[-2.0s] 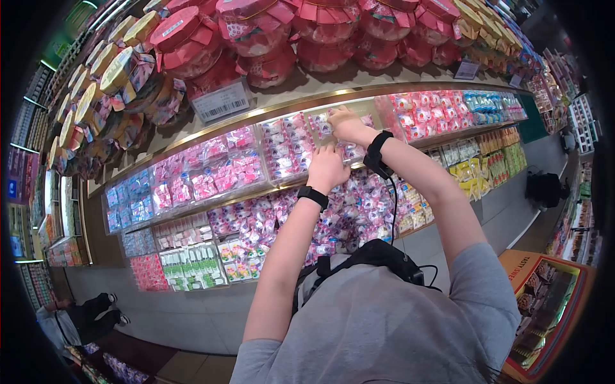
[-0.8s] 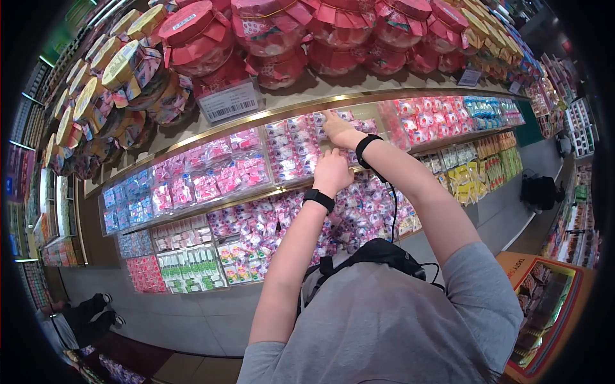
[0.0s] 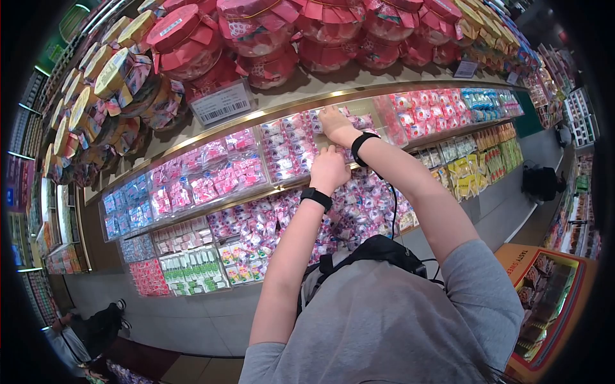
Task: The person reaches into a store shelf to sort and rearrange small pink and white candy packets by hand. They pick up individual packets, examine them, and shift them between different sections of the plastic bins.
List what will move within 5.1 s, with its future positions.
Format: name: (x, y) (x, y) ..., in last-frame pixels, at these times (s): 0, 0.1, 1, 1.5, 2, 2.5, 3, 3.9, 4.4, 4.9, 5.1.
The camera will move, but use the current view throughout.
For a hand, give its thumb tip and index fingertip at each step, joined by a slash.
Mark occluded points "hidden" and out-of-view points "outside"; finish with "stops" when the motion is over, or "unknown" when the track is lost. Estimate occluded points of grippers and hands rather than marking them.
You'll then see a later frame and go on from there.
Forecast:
pink and white candy packet: hidden hidden hidden (353, 184) (373, 158) (342, 127) (326, 134) (327, 141) hidden hidden hidden
pink and white candy packet: hidden hidden hidden hidden hidden hidden hidden hidden (354, 206) (363, 144) (348, 141)
left hand: (345, 166)/(336, 159) (345, 165)/(337, 157) (342, 158)/(344, 150) (342, 158)/(344, 151) (331, 149)/(330, 145) (314, 151)/(313, 143) (316, 153)/(313, 151) (317, 154)/(312, 154) (324, 147)/(323, 142) (334, 146)/(334, 141) (340, 157)/(345, 147)
right hand: (326, 126)/(323, 117) (326, 127)/(322, 117) (360, 167)/(362, 166) (357, 200)/(356, 190) (383, 158)/(382, 153) (335, 122)/(336, 122) (331, 139)/(335, 134) (363, 218)/(359, 206) (361, 212)/(359, 207) (376, 144)/(375, 142) (356, 139)/(355, 139)

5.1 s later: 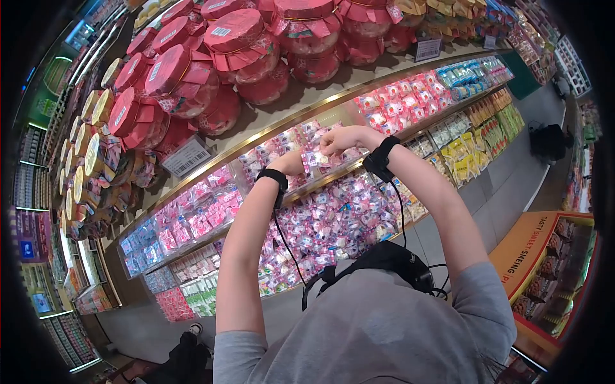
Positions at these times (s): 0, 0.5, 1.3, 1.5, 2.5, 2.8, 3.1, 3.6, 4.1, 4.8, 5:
pink and white candy packet: (316, 157) (311, 157) (304, 156) (301, 159) (298, 163) (298, 163) (298, 163) (298, 163) (298, 163) (298, 163) hidden
left hand: (311, 174)/(316, 162) (302, 178)/(304, 169) (291, 163)/(290, 162) (290, 162)/(290, 161) (287, 168)/(282, 164) (280, 228)/(274, 221) (292, 268)/(286, 261) (313, 283)/(309, 276) (339, 278)/(334, 270) (297, 207)/(289, 199) (305, 143)/(301, 142)
right hand: (322, 154)/(323, 153) (316, 150)/(313, 150) (317, 168)/(323, 166) (316, 171)/(318, 169) (308, 167)/(317, 162) (351, 160)/(351, 148) (451, 246)/(445, 242) (511, 352)/(520, 361) (529, 333)/(535, 344) (326, 127)/(329, 122) (321, 125)/(325, 120)

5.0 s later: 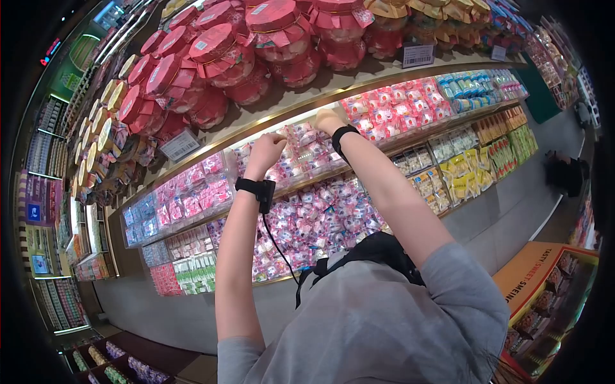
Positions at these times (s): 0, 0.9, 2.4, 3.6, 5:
left hand: (284, 142)/(283, 141) (295, 140)/(294, 140) (286, 142)/(294, 135) (294, 142)/(293, 142) (298, 148)/(304, 147)

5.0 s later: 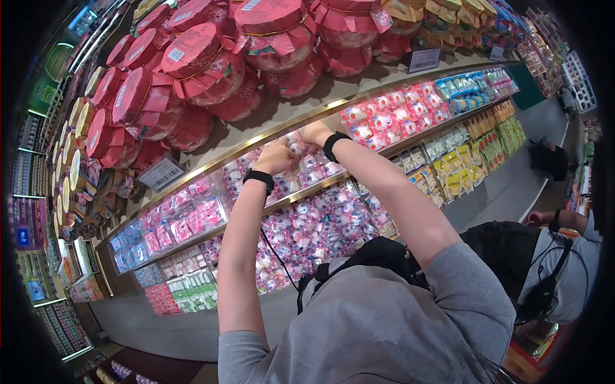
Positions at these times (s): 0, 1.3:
right hand: (299, 138)/(306, 137) (305, 157)/(316, 152)

